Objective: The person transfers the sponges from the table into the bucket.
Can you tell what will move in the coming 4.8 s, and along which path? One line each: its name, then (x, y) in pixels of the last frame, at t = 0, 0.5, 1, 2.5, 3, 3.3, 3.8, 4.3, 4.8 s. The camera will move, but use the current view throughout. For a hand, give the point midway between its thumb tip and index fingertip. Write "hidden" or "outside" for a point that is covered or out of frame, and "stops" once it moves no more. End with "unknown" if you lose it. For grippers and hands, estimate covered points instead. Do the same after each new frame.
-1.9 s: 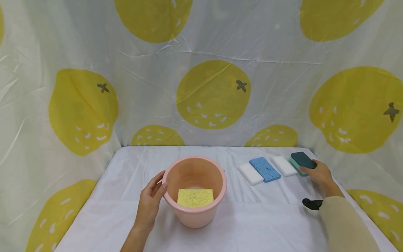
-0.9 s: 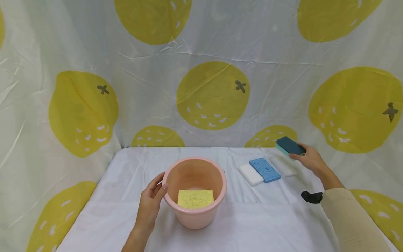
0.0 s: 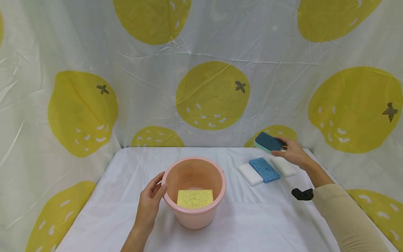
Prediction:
green scouring sponge: (269, 143) (257, 142) (244, 144) (215, 157) (203, 161) (199, 163) (196, 165) (199, 188) (199, 188)
right hand: (278, 145) (265, 144) (253, 145) (224, 157) (212, 162) (207, 164) (205, 165) (209, 163) (220, 159)

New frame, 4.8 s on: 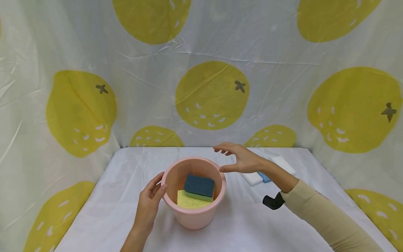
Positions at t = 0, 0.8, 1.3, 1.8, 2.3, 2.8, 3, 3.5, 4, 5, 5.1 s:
right hand: (220, 159) (238, 154) (250, 151) (261, 150) (273, 151) (280, 154) (283, 156) (291, 166) (291, 169) (292, 166) (292, 165)

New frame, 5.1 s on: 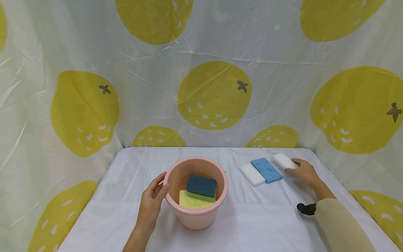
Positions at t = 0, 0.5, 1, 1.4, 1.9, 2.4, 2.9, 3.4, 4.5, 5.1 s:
white sponge: (285, 162) (280, 158) (271, 154) (258, 151) (249, 150) (235, 150) (222, 153) (209, 158) (194, 181) (194, 181)
right hand: (295, 165) (289, 161) (279, 156) (267, 154) (257, 153) (243, 152) (231, 156) (218, 160) (203, 168) (212, 164)

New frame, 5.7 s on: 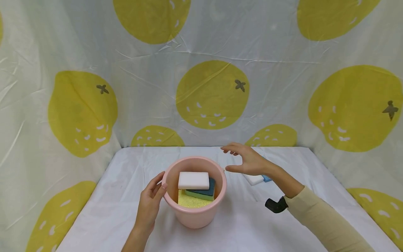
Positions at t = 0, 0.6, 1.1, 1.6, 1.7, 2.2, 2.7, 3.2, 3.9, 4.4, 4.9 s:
blue sponge: (267, 178) (267, 178) (267, 178) (267, 178) (267, 178) (267, 178) (267, 178) (262, 168) (262, 168) (263, 166) (259, 159)
right hand: (227, 159) (240, 156) (252, 156) (262, 159) (263, 160) (270, 163) (271, 169) (272, 173) (273, 172) (275, 170) (271, 163)

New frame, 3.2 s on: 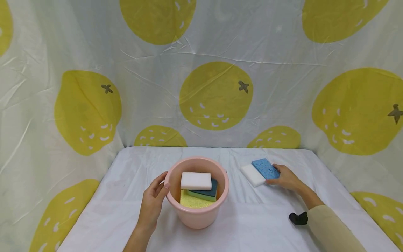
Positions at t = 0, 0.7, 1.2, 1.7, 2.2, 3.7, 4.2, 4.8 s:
blue sponge: (266, 169) (267, 170) (267, 168) (263, 161) (257, 155) (211, 162) (199, 173) (195, 181)
right hand: (274, 174) (276, 174) (277, 171) (274, 164) (267, 158) (222, 163) (208, 174) (205, 181)

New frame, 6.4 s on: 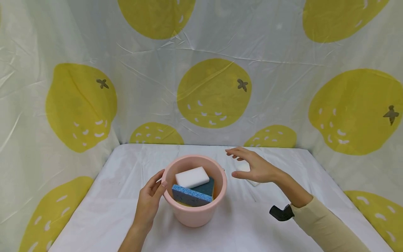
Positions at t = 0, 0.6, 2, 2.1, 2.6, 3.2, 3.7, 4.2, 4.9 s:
white sponge: (254, 183) (254, 183) (250, 173) (250, 173) (251, 172) (253, 166) (254, 163) (245, 157) (234, 154)
right hand: (233, 163) (246, 161) (255, 175) (255, 176) (256, 174) (257, 167) (257, 164) (246, 159) (233, 155)

